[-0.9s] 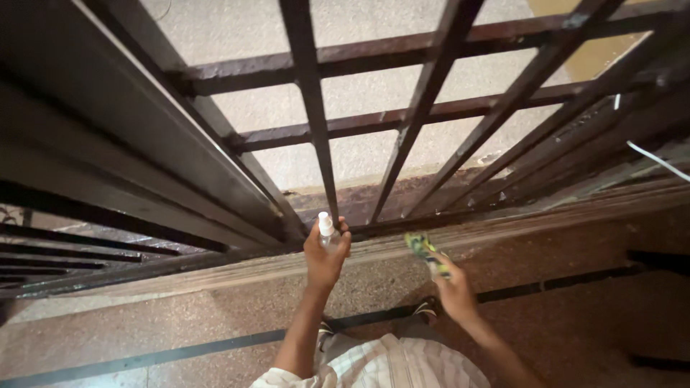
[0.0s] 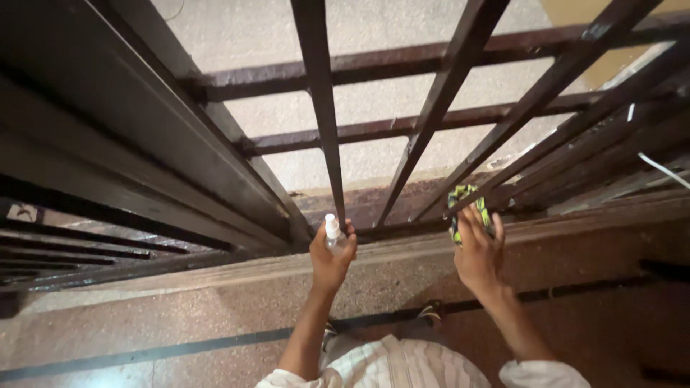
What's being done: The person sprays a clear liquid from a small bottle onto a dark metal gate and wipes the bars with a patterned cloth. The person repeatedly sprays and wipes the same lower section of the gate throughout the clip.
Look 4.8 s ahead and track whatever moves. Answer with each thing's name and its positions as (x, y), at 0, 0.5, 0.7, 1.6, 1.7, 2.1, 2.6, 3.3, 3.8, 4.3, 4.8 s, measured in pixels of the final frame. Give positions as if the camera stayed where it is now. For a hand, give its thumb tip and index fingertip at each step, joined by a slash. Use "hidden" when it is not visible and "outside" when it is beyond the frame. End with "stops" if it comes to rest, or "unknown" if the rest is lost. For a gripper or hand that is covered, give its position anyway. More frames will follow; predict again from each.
small clear spray bottle: (333, 233) (362, 294) hidden hidden hidden (380, 296) (341, 248) (338, 248) (338, 249) (332, 239) (329, 250)
green and black patterned cloth: (467, 208) (468, 207) (466, 199) (470, 201) (471, 200) (465, 202) (466, 203) (467, 203) (466, 203) (462, 203) (497, 256)
left hand: (354, 235)/(347, 221) (387, 295)/(380, 286) (423, 334)/(417, 320) (382, 344)/(373, 317) (389, 344)/(380, 315) (399, 308)/(385, 280) (356, 251)/(328, 228) (353, 258)/(334, 244) (352, 260)/(338, 247) (347, 248)/(320, 214) (344, 251)/(324, 220)
right hand: (456, 240)/(457, 209) (465, 235)/(458, 206) (458, 226)/(458, 200) (458, 230)/(458, 195) (458, 231)/(458, 203) (454, 225)/(454, 196) (455, 233)/(458, 204) (460, 233)/(455, 199) (454, 232)/(454, 201) (456, 234)/(453, 202) (504, 262)/(495, 260)

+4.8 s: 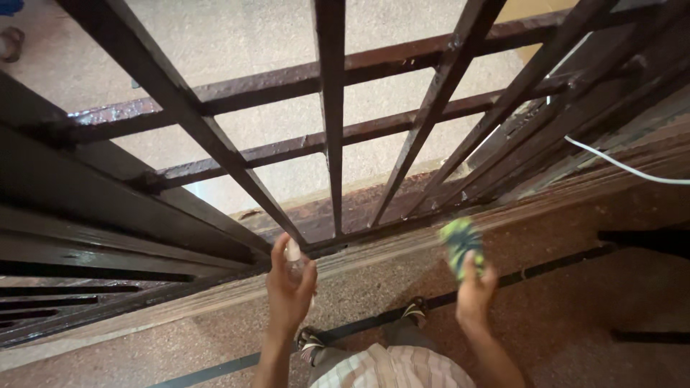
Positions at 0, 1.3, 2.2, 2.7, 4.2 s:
small clear spray bottle: (294, 262) (295, 244) (295, 244) (296, 245) (289, 254)
green and black patterned cloth: (463, 247) (460, 198) (336, 240) (431, 225) (527, 212)
left hand: (311, 261)/(287, 232) (313, 247)/(286, 218) (312, 248)/(286, 219) (312, 249)/(287, 219) (306, 252)/(278, 222)
right hand: (469, 252)/(462, 250) (450, 223)/(451, 197) (347, 241)/(340, 237) (417, 244)/(420, 228) (515, 230)/(527, 217)

